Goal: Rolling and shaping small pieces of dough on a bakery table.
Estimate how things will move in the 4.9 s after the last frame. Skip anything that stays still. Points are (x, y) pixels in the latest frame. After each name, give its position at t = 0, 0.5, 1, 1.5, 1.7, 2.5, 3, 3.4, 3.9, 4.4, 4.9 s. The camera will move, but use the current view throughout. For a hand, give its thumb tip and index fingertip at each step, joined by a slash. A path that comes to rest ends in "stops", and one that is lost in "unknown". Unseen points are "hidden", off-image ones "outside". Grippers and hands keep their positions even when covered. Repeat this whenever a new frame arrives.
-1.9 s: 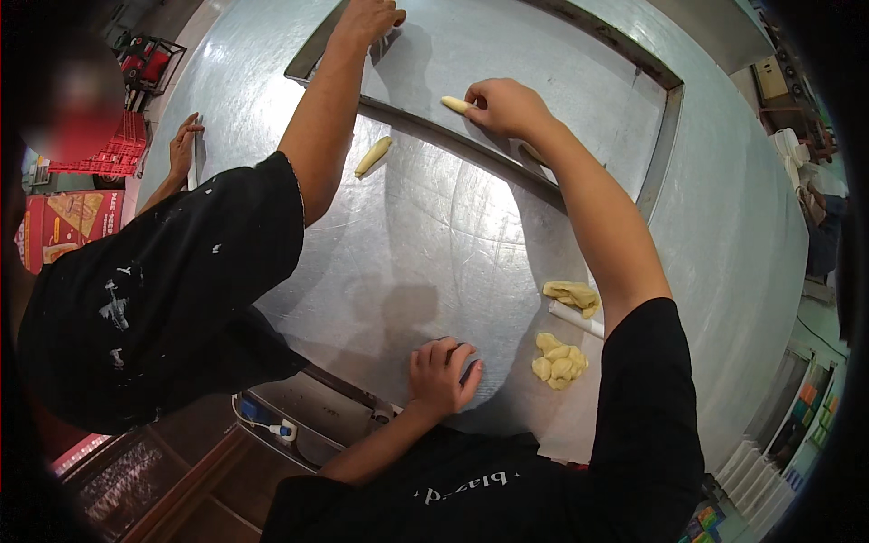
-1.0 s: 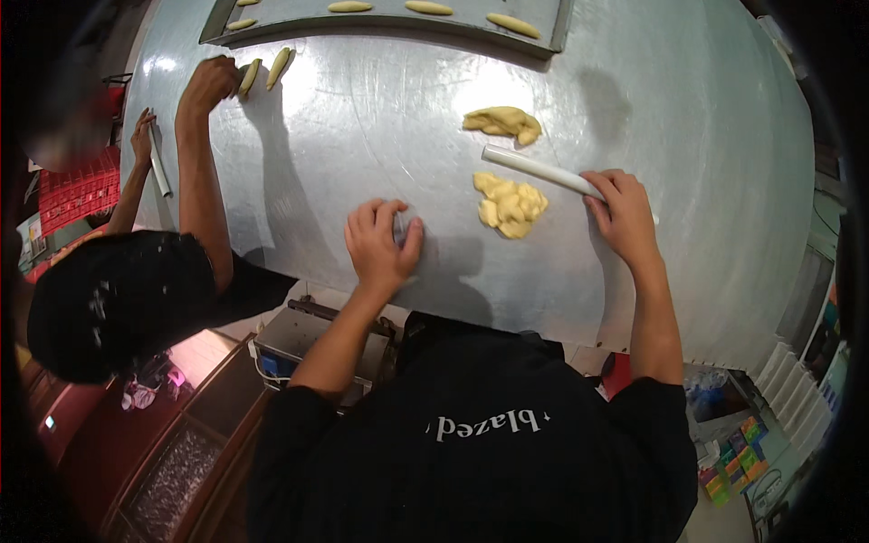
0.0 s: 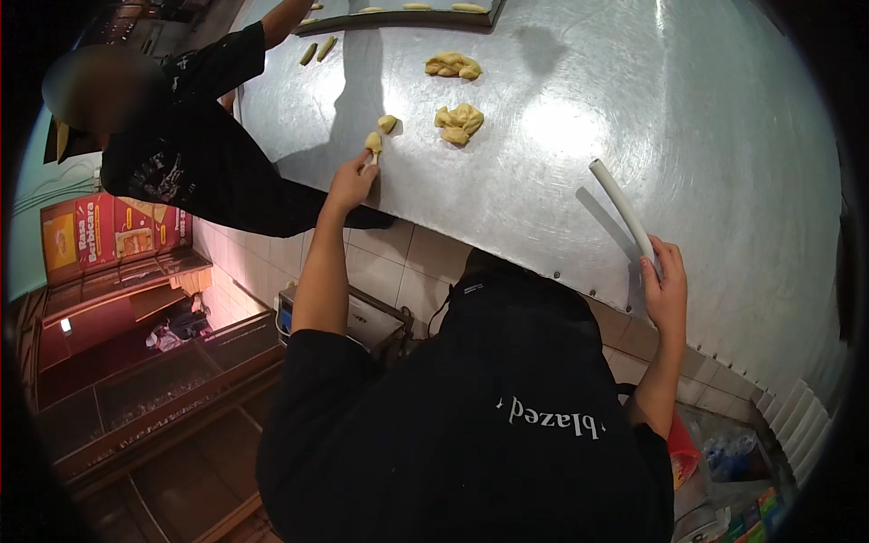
white rolling pin: (629, 214) (643, 199) (609, 249) (598, 194) (591, 219) (643, 172) stops
small dough piece: hidden hidden (578, 207) (578, 202) (578, 199) hidden hidden hidden (569, 227) (569, 235) (571, 217)
left hand: (373, 165)/(367, 154) (428, 164)/(429, 150) (557, 240)/(573, 208) (576, 171)/(565, 126) (567, 234)/(557, 175) (562, 280)/(572, 206) (482, 239)/(471, 191) (466, 244)/(452, 195) (460, 241)/(443, 190) (465, 246)/(446, 197) (450, 237)/(440, 199)
right hand: (646, 256)/(648, 237) (659, 243)/(662, 222) (614, 258)/(620, 236) (593, 157)/(626, 124) (582, 224)/(603, 190) (560, 248)/(586, 207) (545, 205)/(577, 167) (536, 209)/(565, 170) (566, 162)/(565, 150) (583, 245)/(580, 231) (582, 226)/(580, 212)

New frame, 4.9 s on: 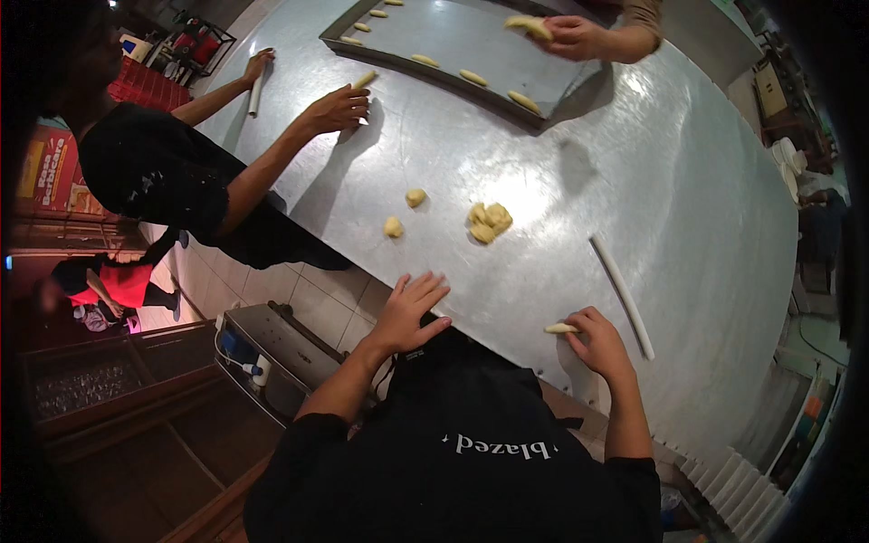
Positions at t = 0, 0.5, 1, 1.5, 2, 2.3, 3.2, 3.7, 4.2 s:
white rolling pin: (625, 296) (625, 296) (625, 296) (625, 296) (625, 296) (625, 296) (627, 342) (578, 332) (581, 347)
small dough piece: (562, 329) (466, 155) (382, 45) stops
small dough piece: (415, 197) (415, 197) (415, 197) (415, 197) (415, 197) (415, 197) (580, 332) (572, 325) (579, 321)
left hand: (446, 324)/(443, 284) (372, 220)/(367, 207) (384, 225)/(375, 217) (387, 226)/(377, 217) (381, 221)/(371, 213) (386, 215)/(379, 204) (563, 352)/(584, 324) (561, 312)/(573, 280) (548, 360)/(563, 306)
right hand: (567, 335)/(567, 323) (515, 166)/(515, 165) (399, 51)/(399, 46) (388, 56)/(393, 53) (482, 56)/(483, 49) (621, 230)/(633, 220) (625, 384)/(636, 372) (585, 329)/(610, 307) (575, 356)/(591, 335)

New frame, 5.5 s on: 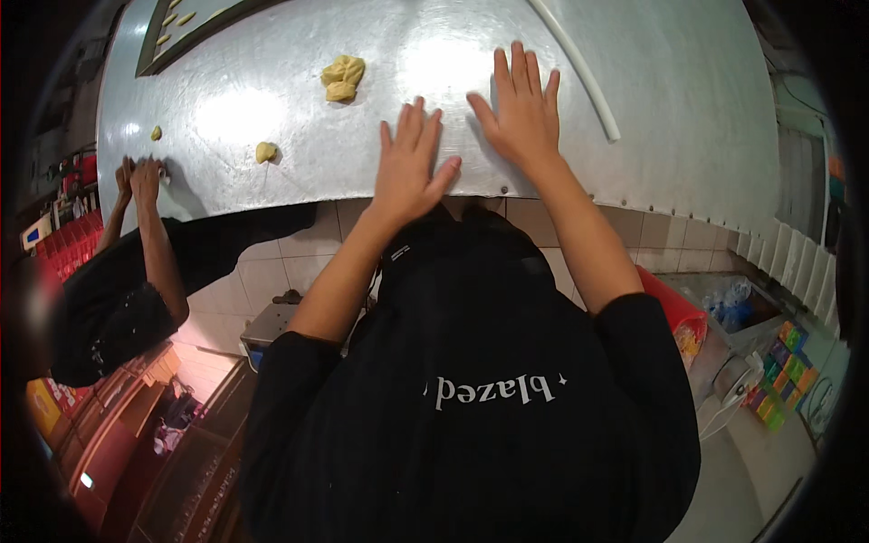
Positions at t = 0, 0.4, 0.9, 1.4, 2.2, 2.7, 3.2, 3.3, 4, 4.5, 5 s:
white rolling pin: (577, 61) (577, 61) (577, 61) (577, 61) (577, 61) (577, 61) (577, 61) (434, 96) (581, 108) (511, 107) (504, 122)
small dough piece: hidden hidden (507, 134) (433, 36) outside outside outside stops
small dough piece: (266, 152) (266, 152) (266, 152) (266, 152) (266, 152) (266, 152) (266, 152) (266, 152) (503, 106) (497, 114) (499, 106)
left hand: (459, 163)/(437, 113) (405, 182)/(380, 139) (406, 183)/(381, 140) (344, 163)/(335, 131) (282, 103)/(267, 83) (283, 105)/(267, 85) (270, 113)/(264, 106) (281, 141)/(274, 131) (523, 157)/(514, 104) (481, 102)/(468, 61) (499, 169)/(475, 104)
right hand: (478, 110)/(505, 65) (462, 103)/(484, 65) (527, 142)/(523, 124) (443, 39)/(437, 27) outside outside (431, 80)/(434, 60) (441, 125)/(440, 90) (593, 161)/(595, 137) (502, 102)/(523, 61) (521, 142)/(526, 106)

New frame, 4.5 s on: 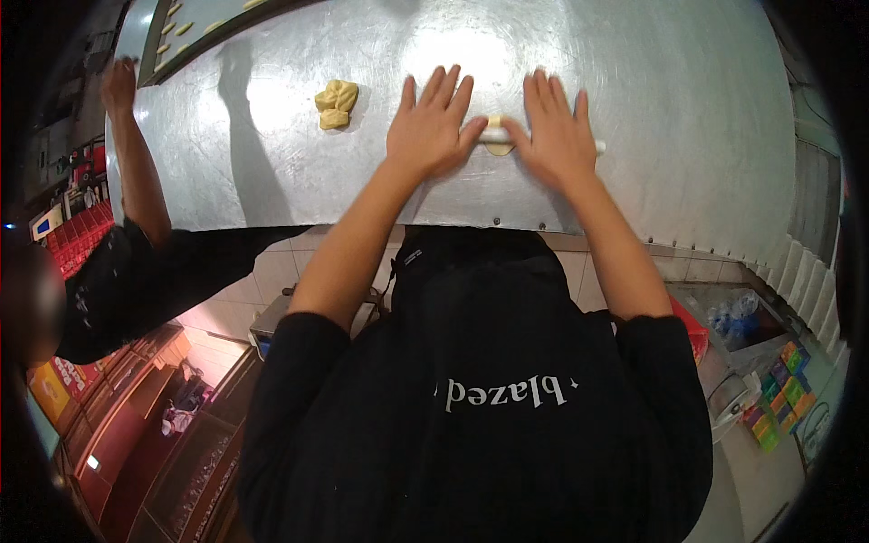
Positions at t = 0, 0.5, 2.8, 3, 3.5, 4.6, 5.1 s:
white rolling pin: (508, 137) (502, 155) (588, 78) (489, 66) (510, 59) stops
small dough piece: (498, 136) (500, 129) (496, 137) (496, 137) (490, 170) outside outside
left hand: (482, 123)/(471, 79) (497, 194)/(475, 127) (411, 194)/(386, 157) unknown
right hand: (505, 122)/(529, 79) (521, 166)/(528, 129) (625, 111)/(625, 93) (520, 101)/(516, 74) (508, 178)/(502, 162) outside outside

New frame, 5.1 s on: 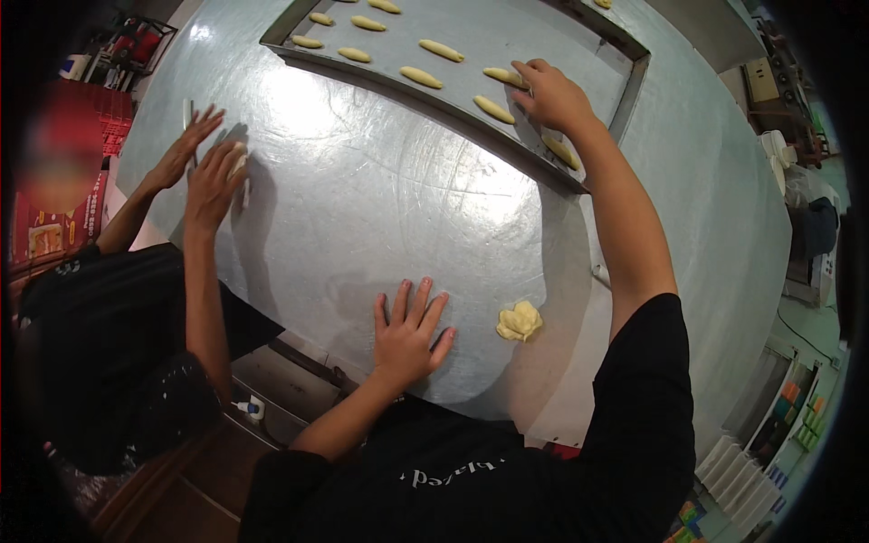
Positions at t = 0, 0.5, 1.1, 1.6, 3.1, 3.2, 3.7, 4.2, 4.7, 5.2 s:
white rolling pin: (602, 276) (631, 289) (598, 373) (597, 426) stops
yellow dough lump: (519, 322) (519, 322) (520, 321) (483, 303) (495, 326) (495, 326) (505, 354) (503, 377) (539, 360) (465, 342)
left hand: (447, 331)/(441, 297) (451, 312)/(442, 281) (509, 314)/(501, 292) (476, 290)/(475, 280) (456, 300)/(465, 292) (454, 299)/(463, 292) (490, 352)/(494, 340) (479, 373)/(474, 369) (483, 299)/(488, 257) (474, 345)/(476, 336)
right hand: (521, 88)/(520, 71) (642, 322)/(652, 305) (600, 375)/(616, 363) (473, 313)/(486, 274) (515, 338)/(512, 321) (518, 338)/(514, 322) (508, 356)/(508, 343) (491, 387)/(495, 367) (529, 371)/(539, 338) (565, 360)/(563, 348)

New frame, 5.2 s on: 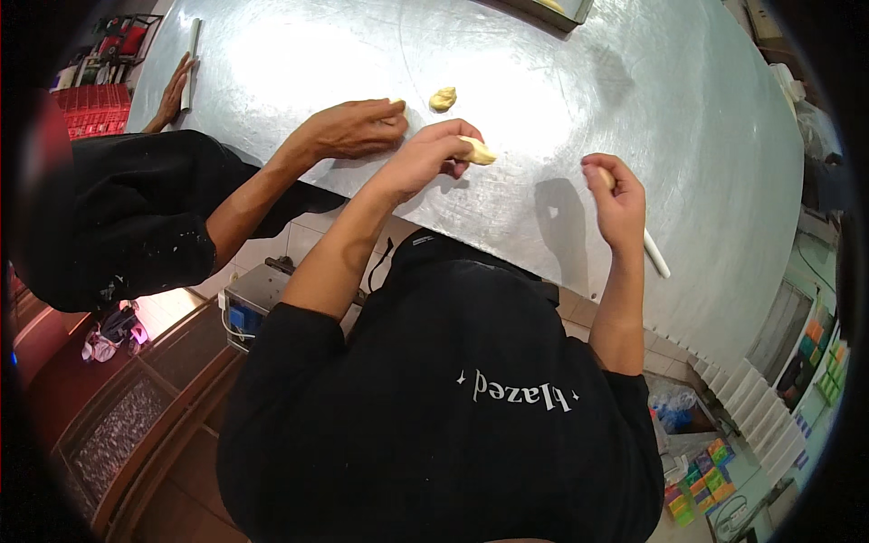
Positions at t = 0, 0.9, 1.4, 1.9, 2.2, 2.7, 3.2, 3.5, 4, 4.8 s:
white rolling pin: (649, 244) (630, 215) (674, 253) (621, 248) (626, 232) (649, 222) (557, 83) stops
yellow dough lump: (475, 152) (510, 177) (589, 221) (583, 213) (585, 217) (588, 215) (582, 211) (583, 223) (588, 229) (594, 238)
small dough piece: (604, 176) (482, 98) stops
left hand: (484, 151)/(486, 149) (518, 182)/(525, 182) (587, 236)/(608, 208) (570, 211)/(571, 173) (590, 198)/(584, 146) (556, 274)/(565, 213) (581, 248)/(599, 171) (562, 283)/(582, 224) (487, 232)/(498, 185) (466, 215)/(469, 174)
right hand: (583, 171)/(579, 163) (624, 227)/(637, 210) (652, 269)/(661, 254) (589, 228)/(613, 197) (608, 189)/(642, 166) (619, 220)/(622, 199) (587, 201)/(612, 174) (568, 255)/(601, 224) (569, 222)/(603, 199) (606, 251)/(611, 239)

